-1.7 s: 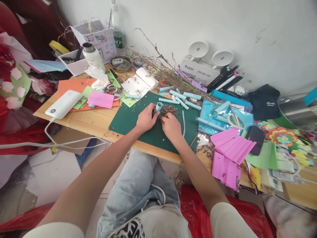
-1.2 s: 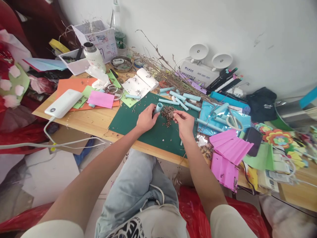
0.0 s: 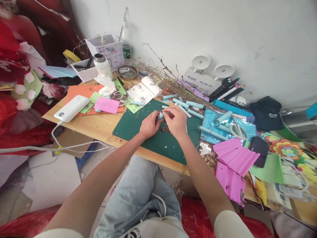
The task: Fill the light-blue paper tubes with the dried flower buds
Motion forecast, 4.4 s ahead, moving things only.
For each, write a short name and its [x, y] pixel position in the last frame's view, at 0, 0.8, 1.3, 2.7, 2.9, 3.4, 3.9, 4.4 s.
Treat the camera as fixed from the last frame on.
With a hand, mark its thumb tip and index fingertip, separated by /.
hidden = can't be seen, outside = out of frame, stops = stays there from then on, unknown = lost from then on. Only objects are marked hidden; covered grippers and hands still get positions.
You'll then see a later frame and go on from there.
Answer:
thin pale stick: [185, 150] [185, 150] [185, 150] hidden hidden hidden [185, 136] [208, 100]
right hand: [165, 112]/[162, 112] [172, 125]/[171, 124] [179, 120]/[178, 118] [164, 111]/[163, 113] [172, 110]/[167, 110] [178, 113]/[174, 111] [187, 132]/[187, 134] [194, 100]/[191, 100]

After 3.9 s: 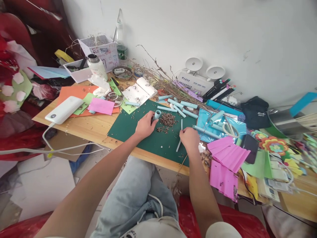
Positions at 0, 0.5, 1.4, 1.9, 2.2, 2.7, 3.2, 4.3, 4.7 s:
thin pale stick: [180, 136] [198, 100] [173, 100] [166, 104] [170, 102] [165, 104] [170, 105] [168, 104] [164, 104]
right hand: [182, 131]/[182, 134] [187, 100]/[184, 100] [167, 104]/[164, 105] [163, 107]/[160, 108] [165, 104]/[163, 106] [162, 108]/[160, 109] [164, 107]/[163, 108] [162, 106]/[160, 109] [161, 107]/[159, 110]

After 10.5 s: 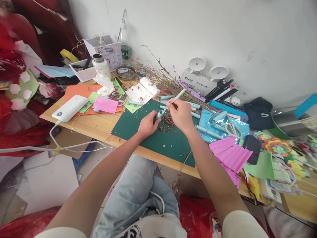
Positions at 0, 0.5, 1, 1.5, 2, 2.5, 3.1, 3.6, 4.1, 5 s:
thin pale stick: [174, 100] [177, 102] [174, 102] [169, 104] [170, 104] [169, 105] [165, 103] [167, 107] [186, 139] [180, 143]
right hand: [167, 104]/[165, 107] [166, 105]/[164, 108] [167, 105]/[165, 107] [164, 107]/[162, 110] [167, 107]/[165, 109] [165, 107]/[162, 109] [165, 107]/[163, 109] [163, 108]/[161, 110] [186, 139]/[181, 133] [174, 124]/[173, 124]

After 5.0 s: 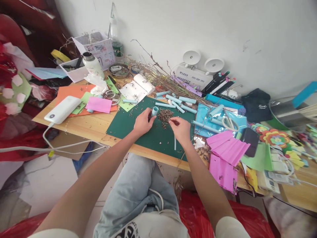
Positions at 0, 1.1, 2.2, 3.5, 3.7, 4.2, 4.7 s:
right hand: [169, 121]/[168, 120] [172, 121]/[168, 119] [172, 122]/[169, 121] [171, 119]/[169, 116] [170, 113]/[168, 113] [156, 108]/[151, 108] [159, 113]/[155, 98]

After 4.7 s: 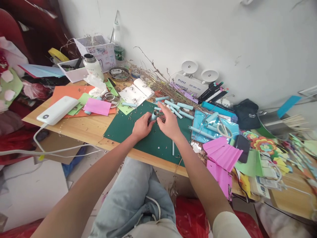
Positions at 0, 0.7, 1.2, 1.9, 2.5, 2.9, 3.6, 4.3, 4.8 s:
right hand: [160, 118]/[156, 103] [171, 134]/[165, 126] [163, 129]/[158, 130] [169, 122]/[165, 122] [169, 121]/[165, 122] [168, 112]/[166, 111] [161, 113]/[156, 113] [167, 123]/[164, 124] [168, 124]/[164, 124]

